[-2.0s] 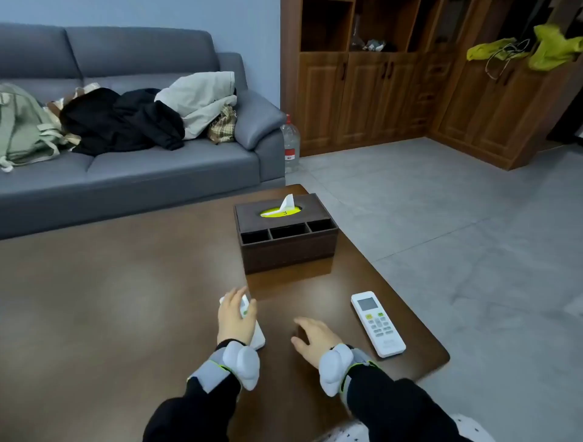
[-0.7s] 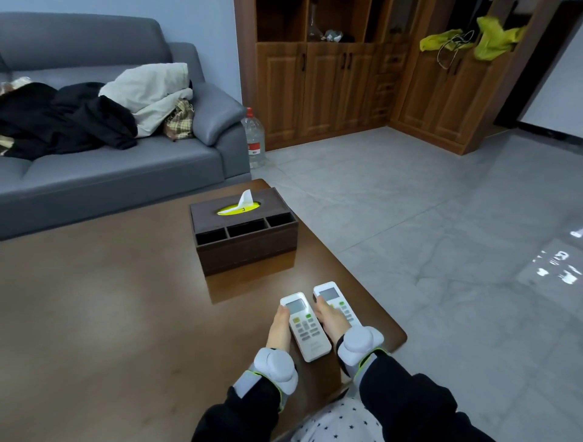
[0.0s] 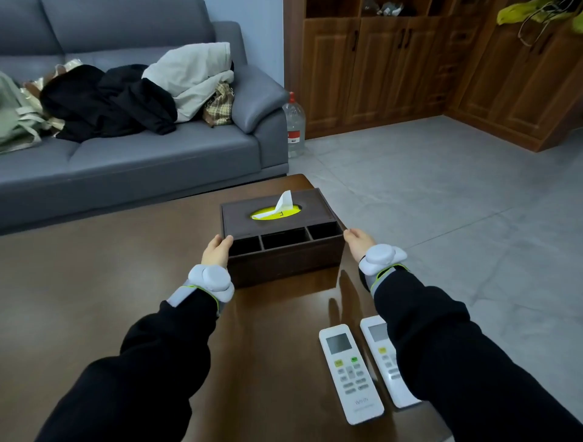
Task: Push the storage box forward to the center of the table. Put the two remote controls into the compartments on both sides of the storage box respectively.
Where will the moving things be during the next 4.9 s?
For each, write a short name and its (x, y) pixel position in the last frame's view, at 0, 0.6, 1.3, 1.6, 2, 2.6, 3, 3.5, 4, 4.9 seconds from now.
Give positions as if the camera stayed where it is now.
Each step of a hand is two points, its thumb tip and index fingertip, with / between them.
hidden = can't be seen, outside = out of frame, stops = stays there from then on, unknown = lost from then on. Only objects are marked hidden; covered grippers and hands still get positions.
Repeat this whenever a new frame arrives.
white remote control: (351, 374) (351, 374) (351, 374) (351, 374) (351, 374) (351, 374) (351, 374) (348, 368) (342, 348) (196, 294)
brown leather storage box: (282, 237) (281, 236) (248, 273) (236, 296) (236, 307) (250, 310) (255, 307) (254, 305) (255, 305) (249, 319)
left hand: (231, 237)/(220, 235) (229, 253)/(219, 235) (187, 301)/(184, 274) (168, 330)/(166, 297) (163, 342)/(162, 306) (181, 342)/(176, 307) (179, 316)/(175, 301) (173, 320)/(180, 307) (172, 319)/(172, 304) (165, 310)/(178, 314)
right hand: (345, 233)/(348, 230) (336, 237)/(337, 230) (311, 272)/(313, 262) (303, 295)/(306, 282) (307, 312)/(312, 298) (325, 313)/(327, 298) (382, 317)/(378, 305) (340, 346)/(353, 326) (335, 356)/(355, 329) (176, 287)/(227, 241)

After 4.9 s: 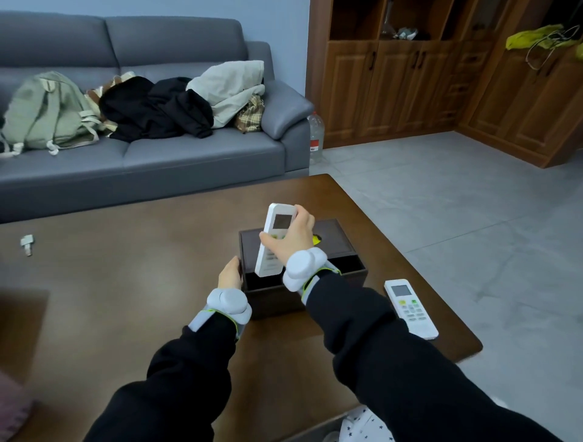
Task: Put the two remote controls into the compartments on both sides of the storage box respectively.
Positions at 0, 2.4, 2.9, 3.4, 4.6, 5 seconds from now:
white remote control: (275, 239) (300, 268) stops
white remote control: (411, 309) (411, 309) (411, 309) (411, 309) (393, 228) (386, 245)
brown leather storage box: (301, 271) hidden hidden (335, 268) stops
right hand: (262, 233)/(293, 207) (365, 241)/(368, 247) unknown

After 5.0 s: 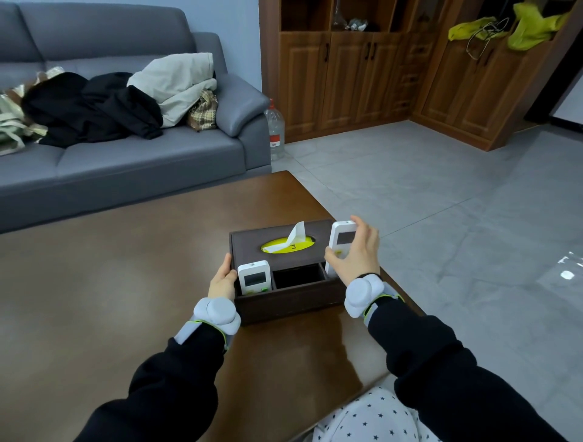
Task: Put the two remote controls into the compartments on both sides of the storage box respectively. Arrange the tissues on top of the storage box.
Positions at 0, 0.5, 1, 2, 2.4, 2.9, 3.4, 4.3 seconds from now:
white remote control: (340, 246) (340, 259) stops
white tissue: (296, 234) (296, 234) (296, 234) (285, 236) stops
left hand: (234, 272)/(228, 255) (236, 274)/(229, 255) (248, 253)/(250, 239) (266, 230)/(263, 235) (262, 227)/(258, 239) (264, 224)/(262, 235) (259, 222)/(260, 229) (231, 257)/(224, 255)
right hand: (329, 250)/(350, 217) (328, 264)/(347, 240) (337, 211)/(335, 211) (302, 226)/(304, 231) (300, 226)/(303, 232) (304, 223)/(312, 232) (304, 221)/(310, 225) (355, 244)/(342, 254)

